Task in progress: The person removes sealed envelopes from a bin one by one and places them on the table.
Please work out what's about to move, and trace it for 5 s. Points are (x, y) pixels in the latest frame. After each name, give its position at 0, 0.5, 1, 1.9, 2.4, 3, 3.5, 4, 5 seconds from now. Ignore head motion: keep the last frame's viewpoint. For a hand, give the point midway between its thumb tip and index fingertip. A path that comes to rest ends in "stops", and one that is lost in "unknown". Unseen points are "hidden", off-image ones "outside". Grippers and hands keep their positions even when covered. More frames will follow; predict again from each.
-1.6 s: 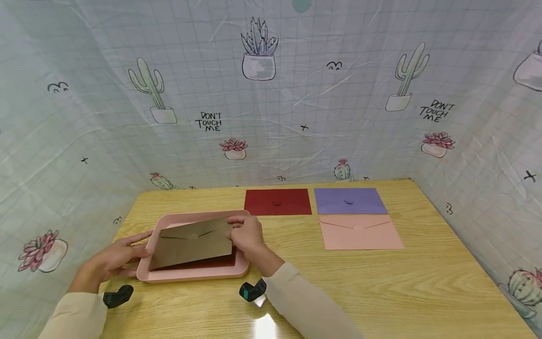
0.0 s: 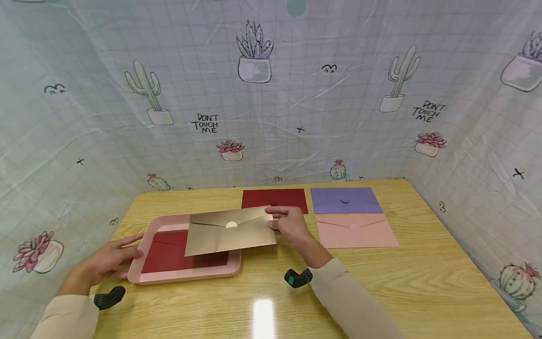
gold envelope: (231, 232) (244, 229) (256, 228) (277, 226) (279, 229) (276, 230) stops
right hand: (264, 218) (277, 216) (287, 216) (309, 216) (310, 219) (306, 220) (305, 220) stops

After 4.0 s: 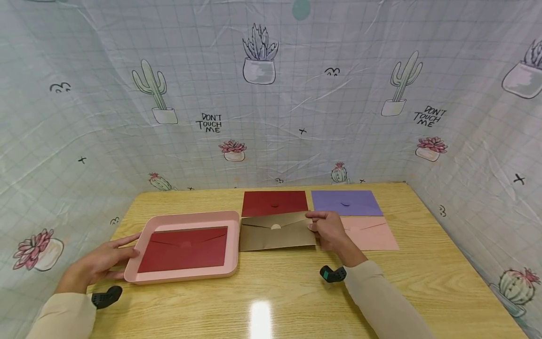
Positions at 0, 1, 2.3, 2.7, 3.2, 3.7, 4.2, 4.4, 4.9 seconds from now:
right hand: (306, 222) (305, 225) (303, 226) (303, 226) (303, 225) (305, 224) (300, 222) (295, 222) (282, 224)

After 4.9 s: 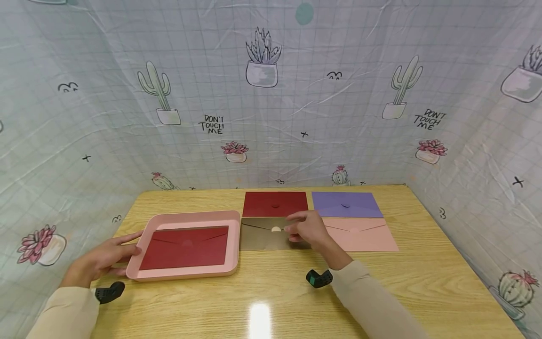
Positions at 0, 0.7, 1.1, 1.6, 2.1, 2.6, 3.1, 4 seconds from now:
right hand: (283, 225) (258, 228) (243, 231) (230, 232) (222, 233) (219, 231) (219, 225) (221, 222)

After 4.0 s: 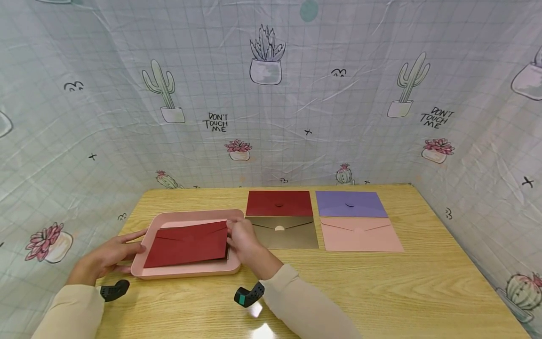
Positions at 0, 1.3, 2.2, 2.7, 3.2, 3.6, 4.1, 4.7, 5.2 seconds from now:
dark red envelope: (188, 244) (186, 243) (192, 237) (198, 235) (210, 232) (221, 230) (232, 227) (250, 228) (265, 227)
right hand: (225, 221) (216, 228) (225, 223) (233, 221) (245, 218) (256, 216) (267, 213) (285, 213) (300, 215)

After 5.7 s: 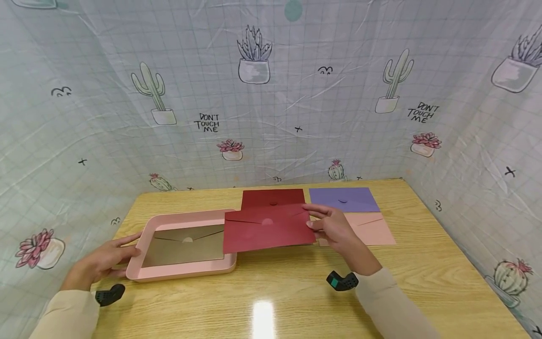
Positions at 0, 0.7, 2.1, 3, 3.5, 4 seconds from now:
dark red envelope: (268, 228) (283, 228) (322, 231) (347, 237) (360, 241) (365, 246)
right hand: (304, 214) (319, 214) (353, 219) (381, 228) (395, 232) (399, 237)

